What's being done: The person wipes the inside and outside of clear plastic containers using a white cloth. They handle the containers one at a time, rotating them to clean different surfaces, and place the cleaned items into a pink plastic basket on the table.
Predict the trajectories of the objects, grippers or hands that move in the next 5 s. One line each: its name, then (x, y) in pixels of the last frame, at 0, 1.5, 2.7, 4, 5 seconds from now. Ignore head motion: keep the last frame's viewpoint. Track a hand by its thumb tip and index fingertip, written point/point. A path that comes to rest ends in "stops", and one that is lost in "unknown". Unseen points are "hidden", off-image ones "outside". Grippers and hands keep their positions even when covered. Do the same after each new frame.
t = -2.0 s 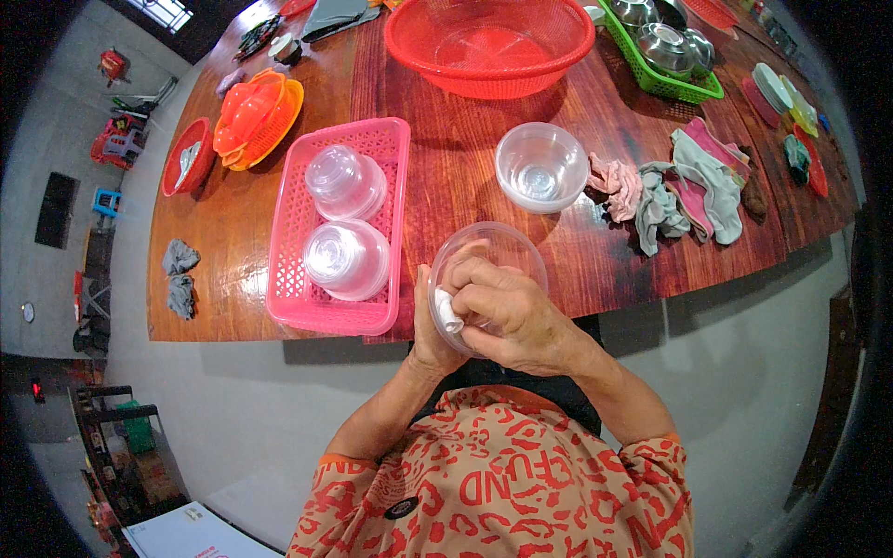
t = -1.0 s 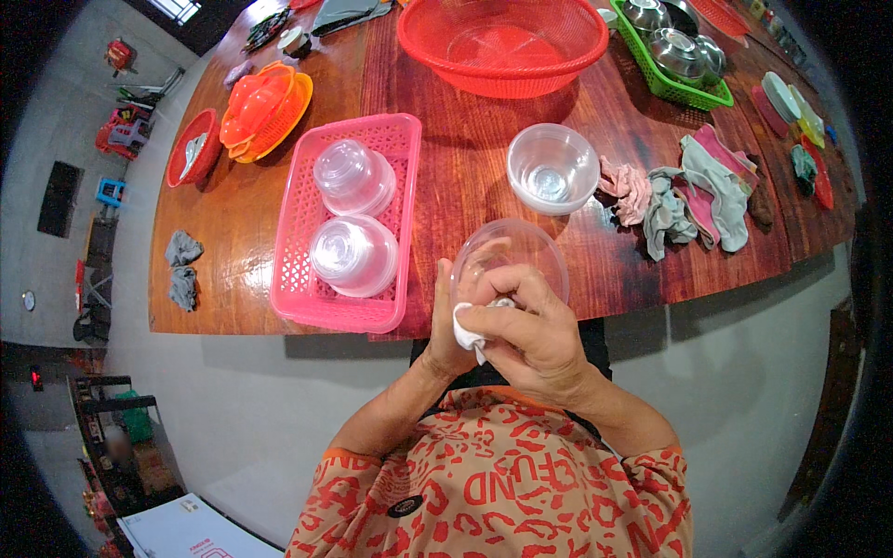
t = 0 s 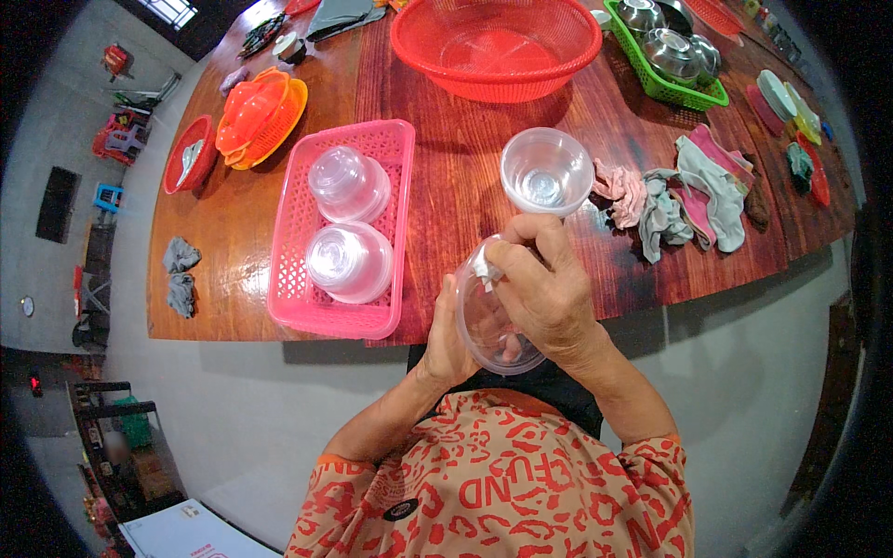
clear plastic container: (505, 304) (497, 300) (510, 311) (503, 301) (486, 261)
white cloth: (494, 265) (482, 283) (483, 316) hidden (483, 306)
left hand: (433, 273)/(498, 254) (421, 276)/(493, 261) (428, 277)/(502, 272) (417, 295)/(493, 265) (418, 256)/(475, 242)
right hand: (503, 268)/(500, 255) (478, 307)/(467, 281) (476, 306)/(478, 292) (463, 302)/(466, 285) (504, 311)/(499, 286)

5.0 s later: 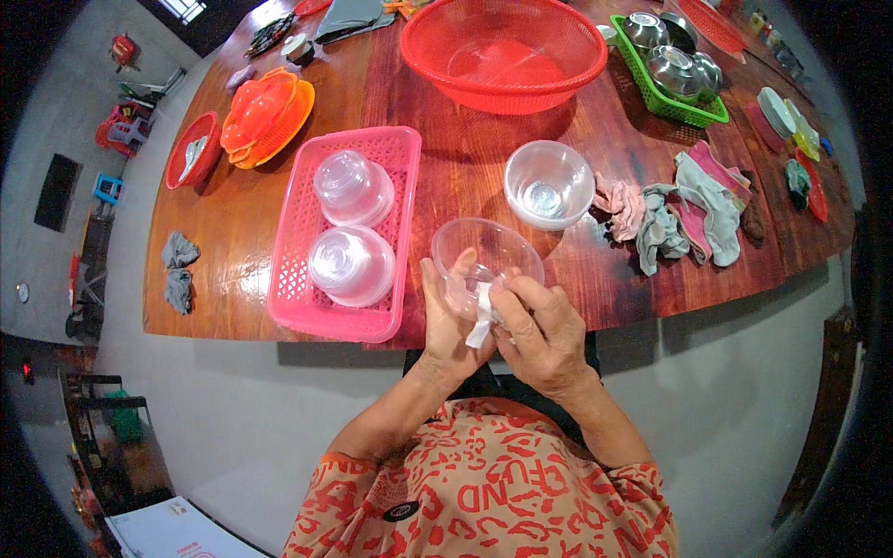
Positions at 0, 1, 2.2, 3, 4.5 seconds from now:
clear plastic container: (486, 269) (512, 274) (508, 308) (509, 301) (523, 318)
white cloth: (483, 312) (494, 295) (500, 279) (521, 271) (531, 281)
left hand: (420, 262)/(476, 251) (510, 302)/(511, 286) (510, 341)/(518, 336) (511, 345)/(522, 329) (512, 374)/(521, 362)
right hand: (503, 318)/(500, 294) (506, 302)/(506, 285) (505, 274)/(499, 262) (526, 264)/(518, 255) (531, 279)/(520, 268)

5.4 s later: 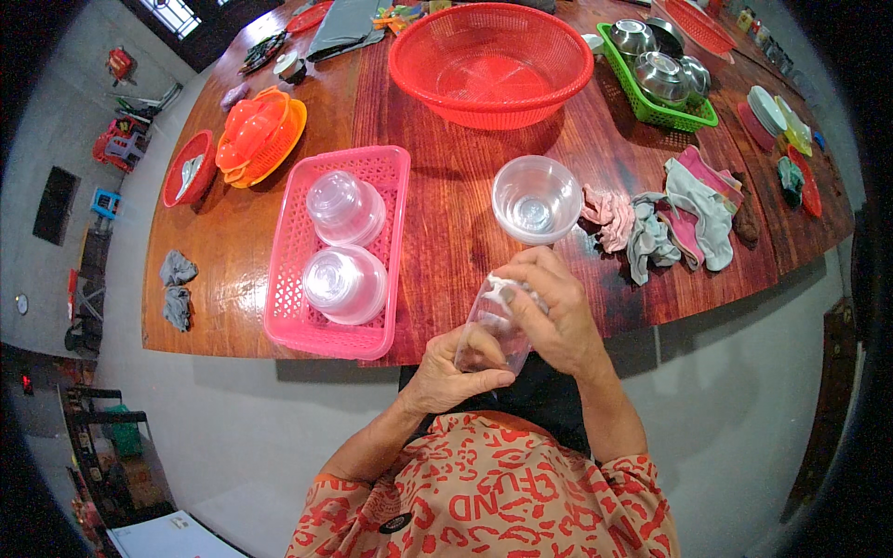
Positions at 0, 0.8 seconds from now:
clear plastic container: (500, 329) (479, 319)
white cloth: (504, 290) (532, 285)
left hand: (508, 380)/(499, 363) (473, 365)/(461, 347)
right hand: (509, 297)/(505, 280) (533, 289)/(509, 278)

